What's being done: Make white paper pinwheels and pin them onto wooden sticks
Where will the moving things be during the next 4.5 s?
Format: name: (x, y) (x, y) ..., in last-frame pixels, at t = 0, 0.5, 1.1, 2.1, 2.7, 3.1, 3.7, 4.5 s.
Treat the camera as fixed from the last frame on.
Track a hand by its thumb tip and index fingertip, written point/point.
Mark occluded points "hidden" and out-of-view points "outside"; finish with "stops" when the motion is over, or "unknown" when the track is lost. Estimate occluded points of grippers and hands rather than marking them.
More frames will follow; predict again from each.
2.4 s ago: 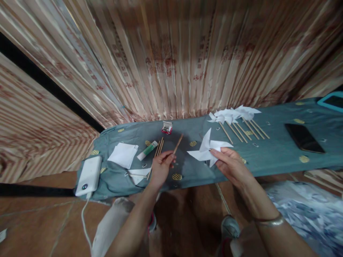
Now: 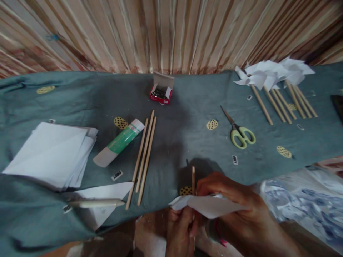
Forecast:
white paper pinwheel: (203, 204) (200, 187) (201, 188) (192, 172) (190, 167) stops
wooden stick: hidden (195, 201) (196, 201) (194, 219) (198, 244) (199, 244) (202, 239) (201, 241)
right hand: (204, 205)/(200, 204) (206, 183)/(198, 183) (207, 189)/(199, 182) (195, 170)/(193, 175) (193, 170)/(197, 170) (195, 170)/(200, 170) (195, 169)/(195, 168) (191, 168)/(197, 163)

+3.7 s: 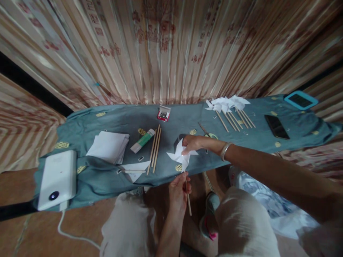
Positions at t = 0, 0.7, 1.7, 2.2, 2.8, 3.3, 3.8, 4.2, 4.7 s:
white paper pinwheel: (182, 153) (182, 154) (181, 154) (182, 154) (181, 155) (183, 152) (190, 124) (201, 130) (202, 132)
wooden stick: (187, 185) (186, 185) (186, 186) (187, 187) (175, 186) (179, 184) (188, 155) (193, 156) (195, 157)
left hand: (186, 174)/(187, 174) (187, 173)/(188, 176) (186, 173)/(188, 176) (189, 182)/(190, 182) (181, 179)/(180, 183) (184, 179)/(183, 180) (193, 153)/(190, 153) (198, 154)/(196, 156) (199, 155)/(198, 157)
right hand: (184, 155)/(184, 155) (182, 156)/(185, 153) (182, 156)/(185, 155) (182, 158)/(183, 155) (183, 156)/(184, 155) (181, 150)/(188, 153) (216, 130)/(207, 134) (218, 123)/(210, 126) (213, 124)/(208, 127)

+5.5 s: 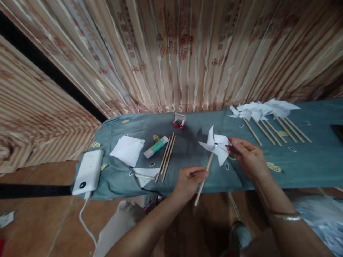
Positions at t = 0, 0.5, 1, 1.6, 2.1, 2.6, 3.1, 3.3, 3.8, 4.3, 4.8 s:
white paper pinwheel: (215, 144) (215, 147) (216, 144) (224, 148) (232, 150) (230, 148) (225, 144) (222, 143) (222, 142) (222, 140) (222, 138)
wooden stick: (205, 174) (206, 176) (206, 174) (210, 178) (215, 181) (214, 179) (213, 175) (211, 174) (211, 173) (210, 171) (212, 170)
left hand: (212, 173)/(209, 172) (214, 176)/(211, 175) (212, 173)/(210, 173) (216, 177)/(213, 175) (223, 181)/(219, 177) (222, 179)/(218, 176) (219, 176)/(216, 173) (217, 175)/(215, 173) (218, 174)/(214, 171) (217, 171)/(214, 168) (218, 170)/(214, 166)
right hand: (232, 142)/(230, 141) (236, 147)/(233, 145) (235, 145)/(234, 144) (247, 140)/(241, 139) (256, 143)/(251, 143) (250, 146)/(247, 145) (241, 145)/(239, 144) (239, 144)/(237, 145) (241, 142)/(238, 144) (241, 143)/(237, 144) (239, 143)/(234, 144)

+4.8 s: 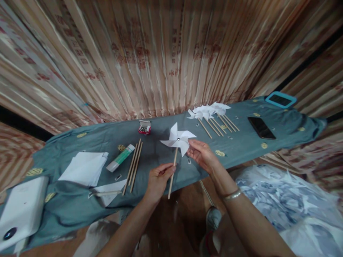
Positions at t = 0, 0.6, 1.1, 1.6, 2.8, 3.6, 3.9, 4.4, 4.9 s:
white paper pinwheel: (178, 138) (177, 138) (176, 138) (176, 139) (177, 140) (177, 140) (177, 140) (178, 144) (178, 146)
left hand: (178, 167)/(176, 164) (178, 167)/(177, 164) (176, 167)/(175, 164) (176, 167)/(175, 164) (177, 168)/(175, 165) (177, 169)/(176, 166) (177, 169)/(175, 166) (177, 172)/(177, 170) (177, 175)/(176, 173)
right hand: (189, 141)/(188, 142) (186, 143)/(186, 144) (182, 147)/(181, 144) (182, 147)/(181, 144) (180, 148)/(180, 145) (178, 150)/(179, 147) (179, 150)/(179, 147) (185, 143)/(184, 144) (182, 145)/(181, 145)

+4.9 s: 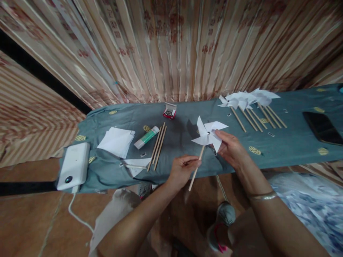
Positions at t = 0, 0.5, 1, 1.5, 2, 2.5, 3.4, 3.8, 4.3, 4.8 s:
white paper pinwheel: (208, 133) (209, 132) (212, 131) (214, 129) (212, 133) (211, 139) (203, 138) (205, 138) stops
wooden stick: (199, 161) (198, 161) (199, 159) (203, 159) (205, 166) (208, 175) (201, 173) stops
left hand: (204, 162)/(201, 160) (203, 160)/(200, 158) (203, 158)/(202, 157) (209, 158)/(206, 157) (212, 162)/(209, 160) (214, 168)/(210, 165) (209, 166)/(206, 164) stops
right hand: (214, 131)/(211, 132) (214, 129)/(213, 131) (214, 130)/(213, 133) (216, 129)/(213, 130) (213, 134)/(211, 135) (213, 142)/(210, 141) (211, 133)/(210, 135) (211, 134)/(210, 133) (208, 137)/(209, 134) (209, 137)/(209, 134)

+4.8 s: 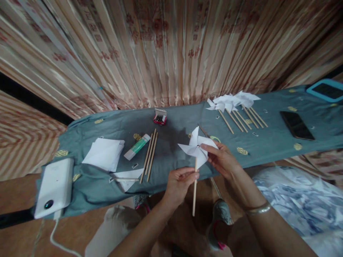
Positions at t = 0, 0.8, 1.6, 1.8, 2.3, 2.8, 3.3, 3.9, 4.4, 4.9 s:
right hand: (200, 145)/(200, 141) (200, 147)/(199, 144) (196, 148)/(197, 143) (196, 148)/(197, 143) (203, 142)/(202, 142) (201, 143)/(201, 145) (199, 145)/(199, 146) (202, 146)/(202, 149) (206, 147)/(206, 150) (202, 148)/(202, 150)

